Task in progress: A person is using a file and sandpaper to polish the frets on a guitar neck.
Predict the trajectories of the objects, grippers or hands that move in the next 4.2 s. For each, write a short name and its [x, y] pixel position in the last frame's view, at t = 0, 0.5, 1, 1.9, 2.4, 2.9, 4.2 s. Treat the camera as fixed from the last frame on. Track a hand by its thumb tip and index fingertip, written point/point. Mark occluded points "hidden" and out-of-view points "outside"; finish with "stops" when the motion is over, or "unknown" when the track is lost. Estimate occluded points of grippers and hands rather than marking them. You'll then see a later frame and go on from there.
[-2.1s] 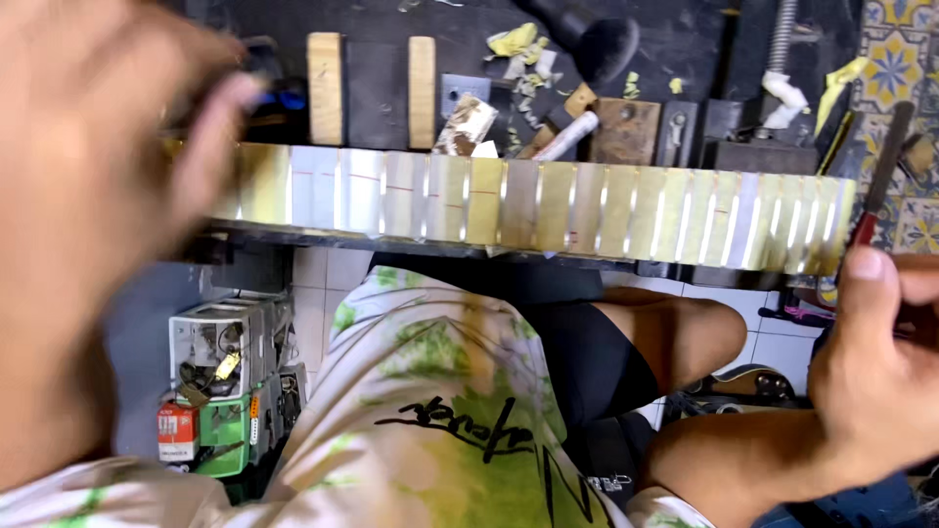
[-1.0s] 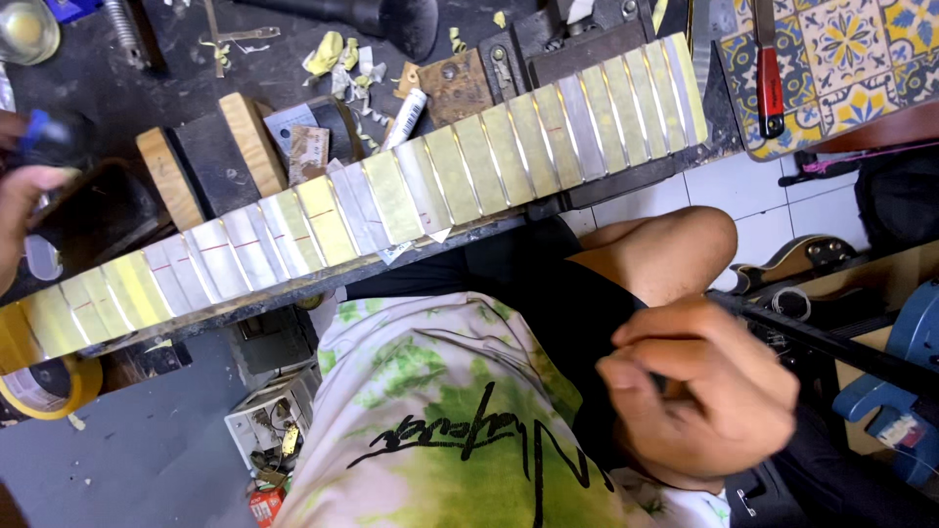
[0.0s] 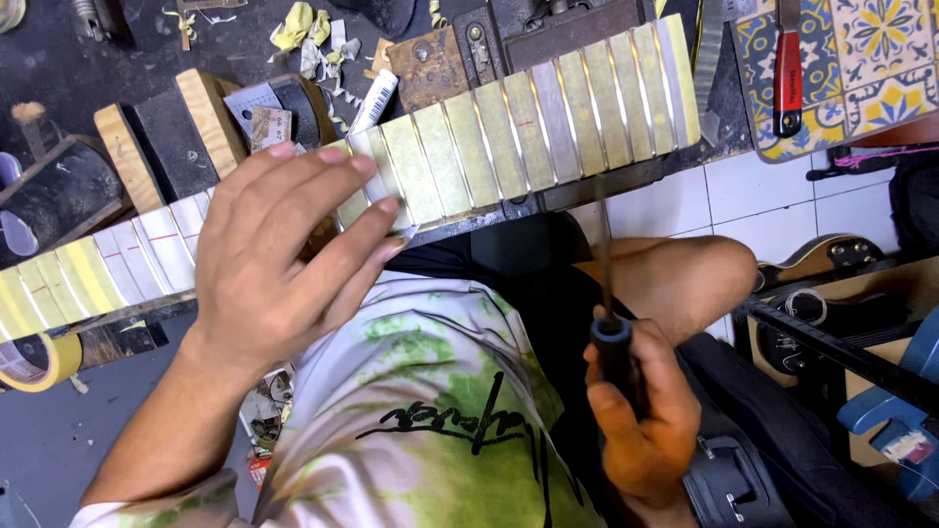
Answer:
file with black and blue handle: [610, 326] [540, 325] [531, 305] [536, 327] [525, 281] [534, 328] [537, 318]
left hand: [402, 237]/[386, 211] [433, 182]/[479, 178] [413, 168]/[499, 171] [414, 176]/[497, 180] [468, 194]/[501, 186] [451, 196]/[501, 184] [455, 221]/[491, 172]
right hand: [602, 384]/[602, 328] [561, 373]/[562, 307] [552, 347]/[546, 287] [544, 365]/[549, 309] [533, 316]/[533, 266] [544, 363]/[545, 315] [542, 356]/[543, 308]

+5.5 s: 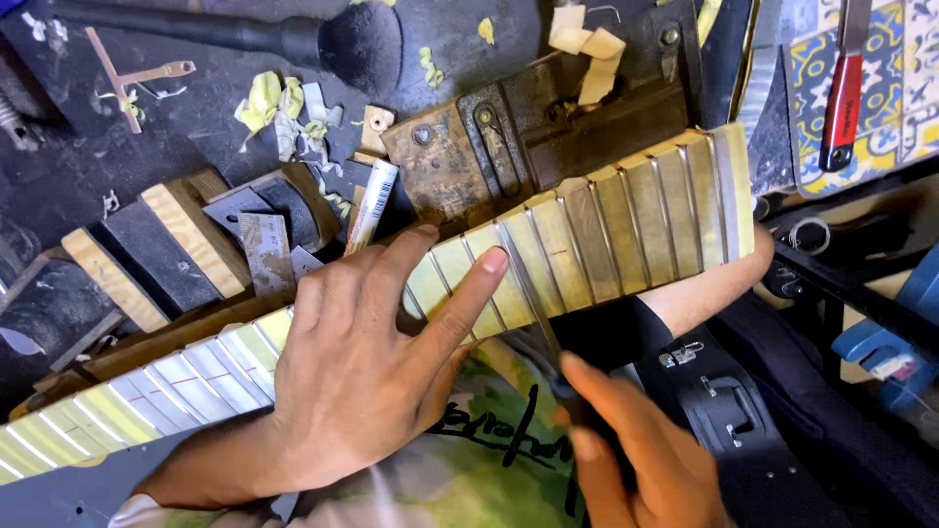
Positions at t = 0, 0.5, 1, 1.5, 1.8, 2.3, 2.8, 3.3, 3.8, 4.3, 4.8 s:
file with black and blue handle: [565, 389] [564, 384] [552, 348] [580, 356] [626, 377] [591, 399] [591, 404] [593, 404] [574, 327] [584, 320] [611, 373]
left hand: [462, 322]/[487, 255] [459, 325]/[488, 254] [459, 333]/[492, 258] [454, 330]/[489, 257] [463, 331]/[485, 245] [418, 298]/[553, 311] [413, 303]/[552, 312] [400, 300]/[552, 308] [464, 308]/[537, 271] [480, 309]/[525, 250] [464, 305]/[527, 254]
right hand: [587, 427]/[569, 363] [588, 427]/[573, 364] [572, 406]/[556, 333] [599, 407]/[596, 333] [632, 441]/[652, 370] [601, 450]/[609, 388] [602, 453]/[611, 394] [605, 449]/[610, 390] [595, 386]/[585, 297] [607, 389]/[601, 303] [642, 428]/[627, 349]

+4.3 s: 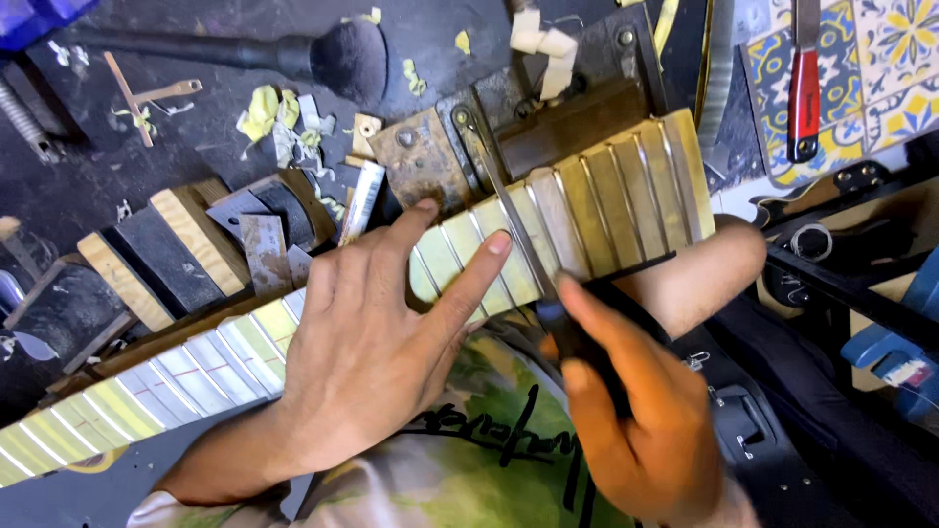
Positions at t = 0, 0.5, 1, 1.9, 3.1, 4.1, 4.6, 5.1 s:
file with black and blue handle: [550, 299] [584, 356] [764, 271] [908, 25] [867, 88] stops
gray sandpaper strip: [716, 88] [716, 88] [716, 88] [716, 88] [686, 310] [579, 459] [558, 383] [556, 434]
left hand: [461, 300]/[497, 238] [446, 295]/[498, 241] [460, 312]/[494, 232] [491, 308]/[488, 189] [460, 420]/[457, 381] outside outside outside
right hand: [576, 365]/[570, 286] [616, 407]/[601, 333] [743, 333]/[800, 266] [864, 101]/outside [686, 335]/[706, 342] [503, 483]/[502, 468] [531, 464]/[519, 461] [523, 518]/[518, 512]

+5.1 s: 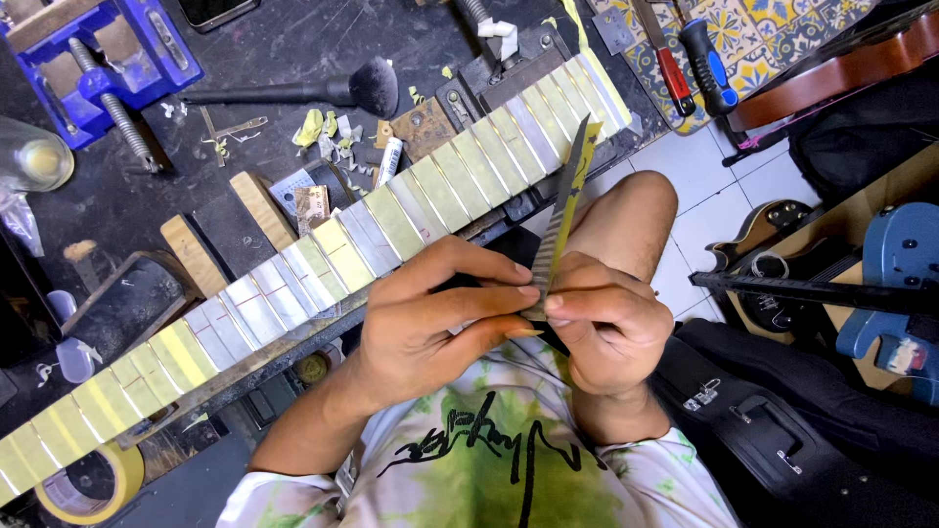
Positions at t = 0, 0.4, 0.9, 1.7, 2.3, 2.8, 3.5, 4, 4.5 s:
gray sandpaper strip: [565, 213] [508, 248] [571, 294] [564, 303] [543, 315] [546, 315] [545, 293] [535, 341] [585, 333]
left hand: [525, 328]/[534, 293] [527, 332]/[534, 301] [521, 301]/[534, 295] [537, 306]/[539, 298] [504, 325]/[528, 302] [533, 323]/[535, 305] [519, 344]/[539, 287] [469, 323]/[472, 325] [482, 310]/[491, 298]
right hand: [558, 309]/[553, 303] [571, 322]/[575, 308] [575, 315]/[613, 275] [576, 322]/[590, 302] [548, 335]/[559, 319] [547, 331]/[553, 318] [535, 313]/[550, 276] [590, 306]/[495, 325] [504, 320]/[507, 303]

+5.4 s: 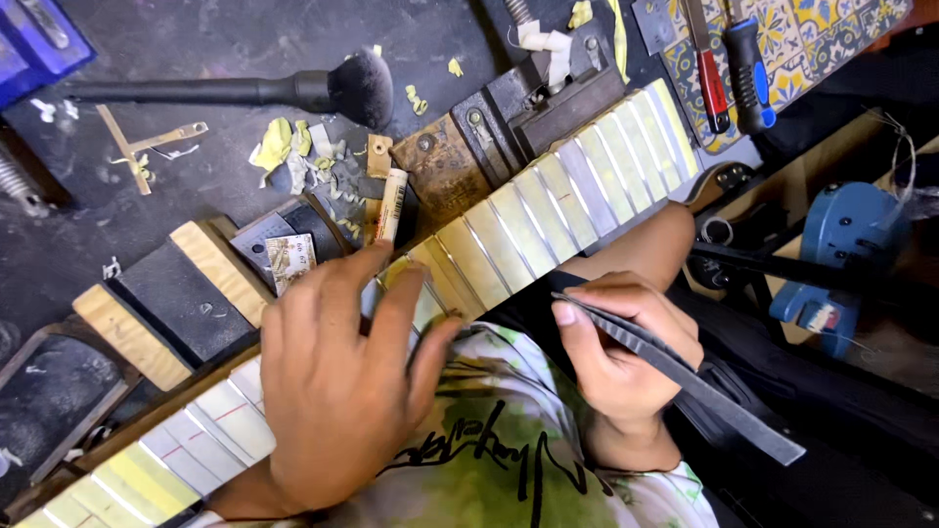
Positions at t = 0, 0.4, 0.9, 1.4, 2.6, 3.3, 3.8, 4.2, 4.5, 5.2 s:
gray sandpaper strip: [675, 373] [648, 351] [601, 315] [590, 341] [587, 292] [541, 241] [543, 269] [544, 261] [588, 339] [572, 368]
left hand: [456, 318]/[415, 267] [462, 319]/[419, 263] [441, 307]/[413, 255] [445, 313]/[417, 249] [443, 319]/[420, 254] [435, 316]/[417, 255] [462, 324]/[418, 258] [469, 320]/[425, 255] stops
right hand: [559, 295]/[570, 296] [540, 270]/[548, 281] [494, 224]/[510, 228] [518, 263]/[533, 268] [497, 211]/[502, 229] [486, 177]/[490, 199] [487, 181]/[495, 209] [487, 180]/[493, 212] [524, 234]/[529, 245] [526, 290]/[530, 287]

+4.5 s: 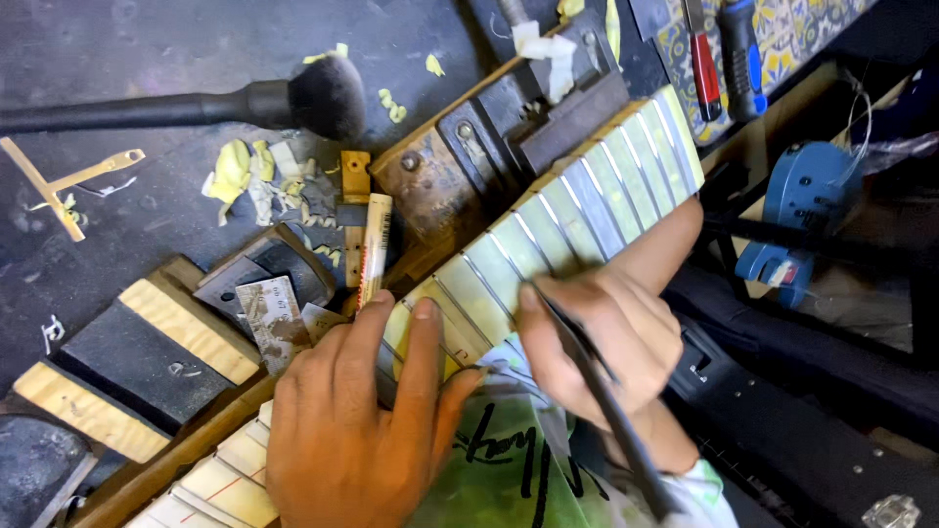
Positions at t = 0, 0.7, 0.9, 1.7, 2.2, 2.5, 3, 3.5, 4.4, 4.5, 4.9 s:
gray sandpaper strip: [605, 396] [586, 420] [593, 419] [571, 405] [581, 411] [582, 403] [529, 340] [540, 345] [627, 395] [628, 384] [627, 403]
right hand: [528, 280]/[534, 291] [531, 335]/[534, 329] [535, 317]/[552, 320] [532, 294]/[538, 308] [539, 313]/[549, 322] [533, 309]/[553, 313] [488, 283]/[509, 263] [501, 271]/[514, 264] [536, 300]/[551, 301] [539, 301]/[553, 314] [560, 297]/[562, 328]

